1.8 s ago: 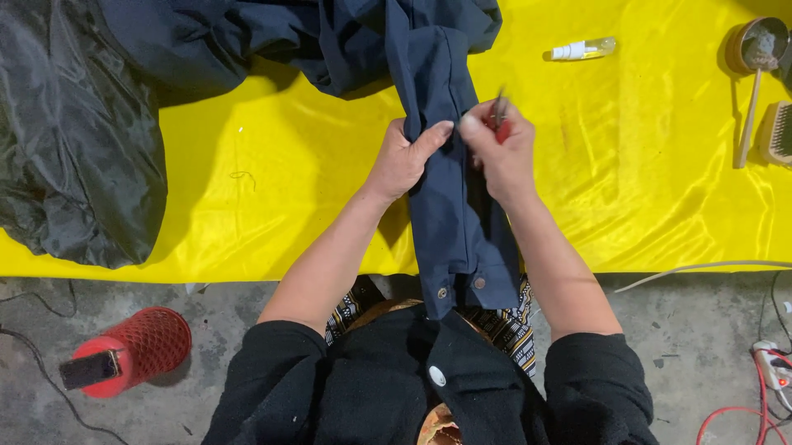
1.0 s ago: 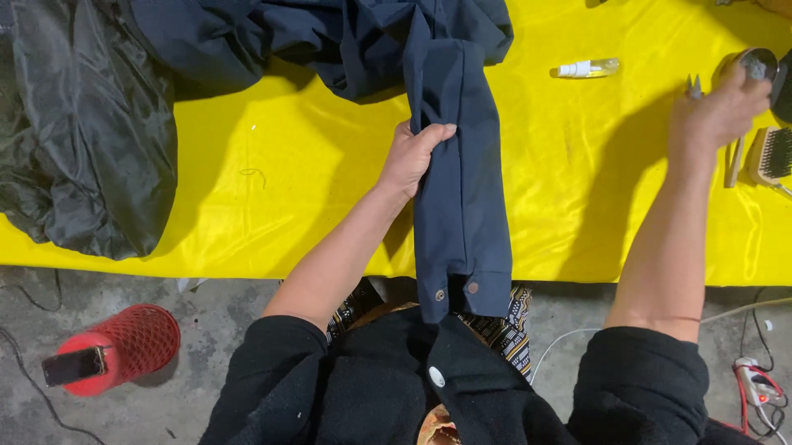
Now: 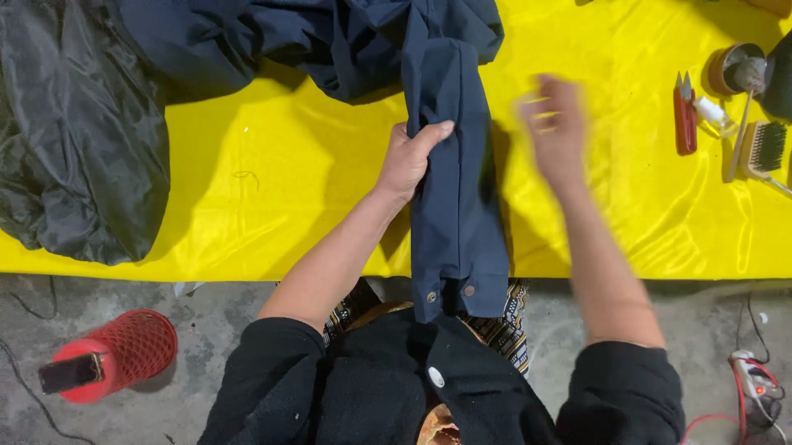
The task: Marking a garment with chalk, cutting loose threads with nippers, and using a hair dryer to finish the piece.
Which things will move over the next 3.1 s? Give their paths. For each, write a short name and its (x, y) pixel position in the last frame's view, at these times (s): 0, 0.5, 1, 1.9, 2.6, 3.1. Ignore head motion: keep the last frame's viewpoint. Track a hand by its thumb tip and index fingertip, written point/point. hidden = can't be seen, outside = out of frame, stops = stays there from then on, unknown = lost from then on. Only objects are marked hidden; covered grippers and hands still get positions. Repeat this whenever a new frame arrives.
navy jacket: (439, 89) (433, 80) (438, 82) (435, 63) (470, 68) (464, 60)
left hand: (447, 118)/(442, 112) (436, 106)/(436, 107) (368, 100)/(442, 93) (399, 58)/(357, 86) (471, 48)/outside (530, 199)/(553, 142)
right hand: (522, 103)/(536, 83) (457, 104)/(471, 67) (396, 209)/(423, 117) (468, 175)/(461, 154) (453, 173)/(444, 135) outside

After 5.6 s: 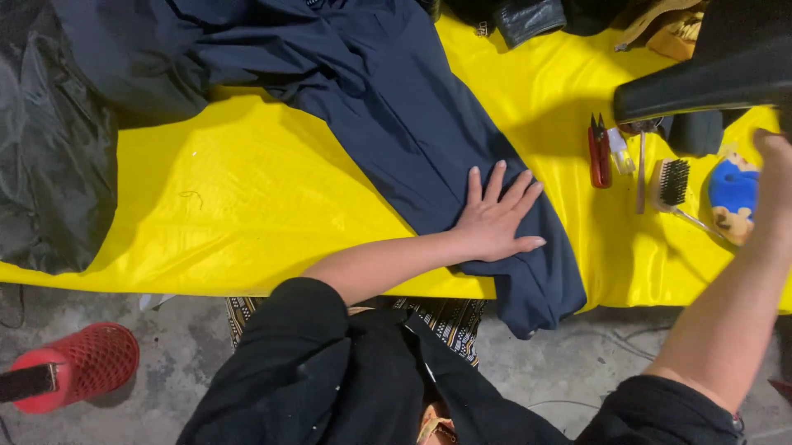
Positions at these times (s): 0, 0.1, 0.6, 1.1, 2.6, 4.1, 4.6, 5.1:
black hair dryer: (730, 68) (715, 64) (692, 59) (652, 66) (674, 77) hidden hidden hidden
left hand: (544, 240)/(540, 183) (553, 241)/(548, 182) (407, 113)/(403, 61) (400, 149)/(384, 95) (462, 236)/(477, 185) (448, 305)/(491, 270) (454, 297)/(503, 272) (472, 307)/(489, 261)
right hand: (753, 124)/(767, 138) (722, 113)/(764, 108) (668, 104)/(710, 106) (638, 102)/(672, 99) (658, 111)/(702, 110) outside unknown

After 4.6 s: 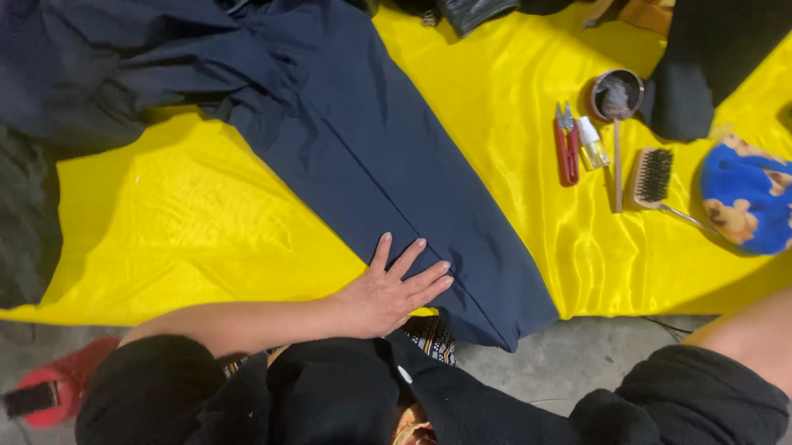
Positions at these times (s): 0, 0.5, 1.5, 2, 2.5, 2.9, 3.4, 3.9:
navy jacket: (334, 124) (334, 124) (251, 95) (238, 119) (248, 78) (265, 84) (278, 89) (264, 87)
left hand: (409, 306)/(451, 279) (417, 320)/(434, 269) (27, 19)/(44, 10) (50, 41)/(97, 50) unknown

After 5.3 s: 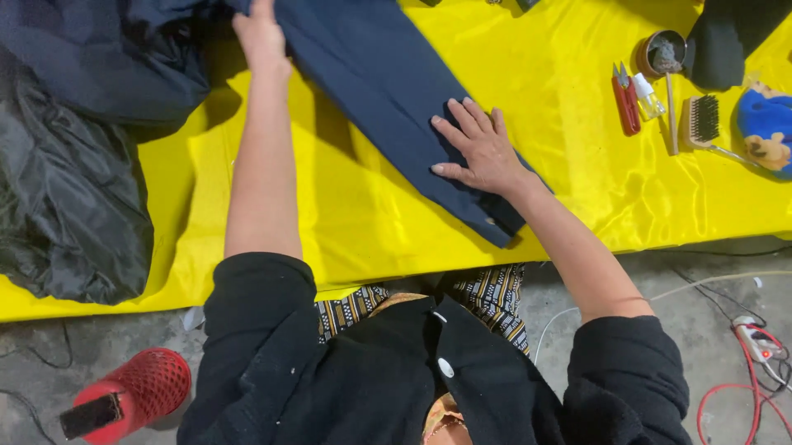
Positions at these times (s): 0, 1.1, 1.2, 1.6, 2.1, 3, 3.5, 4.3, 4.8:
navy jacket: (353, 49) (353, 76) (351, 77) (360, 75) stops
wooden stick with gray swab tip: (669, 96) (669, 96) (669, 96) (669, 96) (671, 76) (501, 110) (516, 114) (497, 151) (469, 147)
left hand: outside (444, 151)/(435, 102) (468, 205)/(468, 156) (479, 247)/(494, 219) (478, 255)/(497, 233) (421, 123)/(415, 86) (419, 123)/(415, 87) (388, 98)/(382, 64) (363, 86)/(360, 54)
right hand: (436, 168)/(432, 120) (488, 193)/(480, 182) (485, 175)/(480, 157) (478, 167)/(472, 148) (669, 81)/(680, 47) (456, 118)/(445, 107) (475, 123)/(466, 113) (462, 176)/(449, 178) (432, 164)/(418, 153)

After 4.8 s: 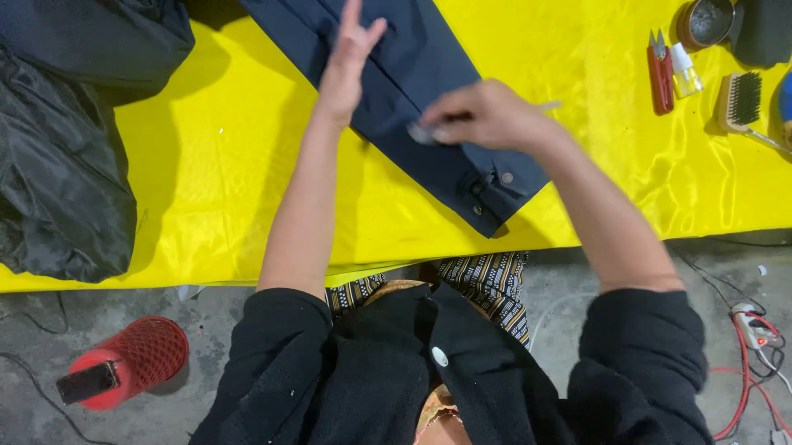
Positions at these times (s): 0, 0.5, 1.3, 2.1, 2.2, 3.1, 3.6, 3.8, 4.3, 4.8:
wooden stick with gray swab tip: (485, 119) (484, 140) (457, 132) (511, 172) (504, 153) (448, 74) (412, 63) (436, 37) (442, 95) (499, 82)
left hand: (364, 42)/(361, 4) (328, 33)/outside (327, 32)/outside (429, 107)/(417, 45) (422, 91)/(415, 41) (369, 73)/(363, 21) (376, 87)/(352, 17) (378, 88)/(352, 17) (384, 101)/(360, 21) (388, 102)/(367, 24)
right hand: (439, 137)/(424, 124) (445, 167)/(429, 167) (417, 158)/(401, 156) (472, 192)/(455, 189) (466, 157)/(449, 149) (409, 59)/(397, 46) (376, 51)/(364, 50) (402, 26)/(385, 13) (409, 88)/(394, 81) (459, 70)/(448, 62)

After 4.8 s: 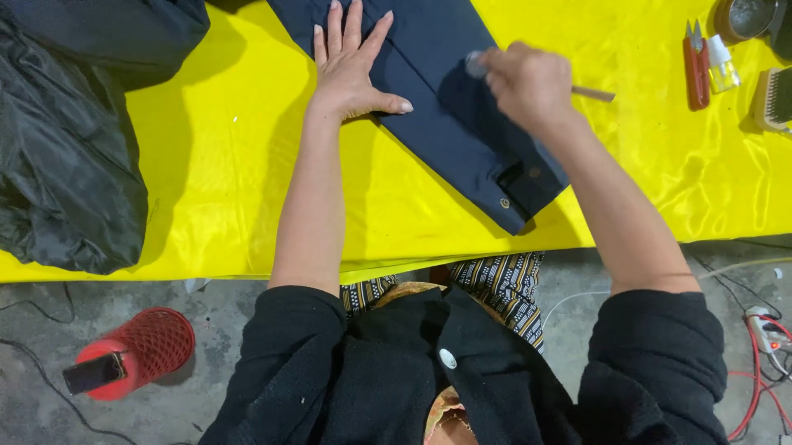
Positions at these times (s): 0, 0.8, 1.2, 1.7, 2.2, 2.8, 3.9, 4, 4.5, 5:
wooden stick with gray swab tip: (540, 79) (558, 78) (528, 86) (437, 68) (441, 91) (516, 130) outside outside (485, 17) (495, 34)
left hand: (409, 97)/(390, 16) (413, 103)/(391, 16) (395, 60)/outside (291, 7)/outside (304, 9)/outside (408, 54)/(382, 3) (515, 247)/(554, 194) stops
right hand: (486, 66)/(474, 57) (512, 56)/(506, 39) (482, 70)/(472, 53) (389, 61)/(374, 46) (397, 102)/(379, 93) (477, 150)/(457, 143) outside outside (436, 8)/outside (462, 15)/outside

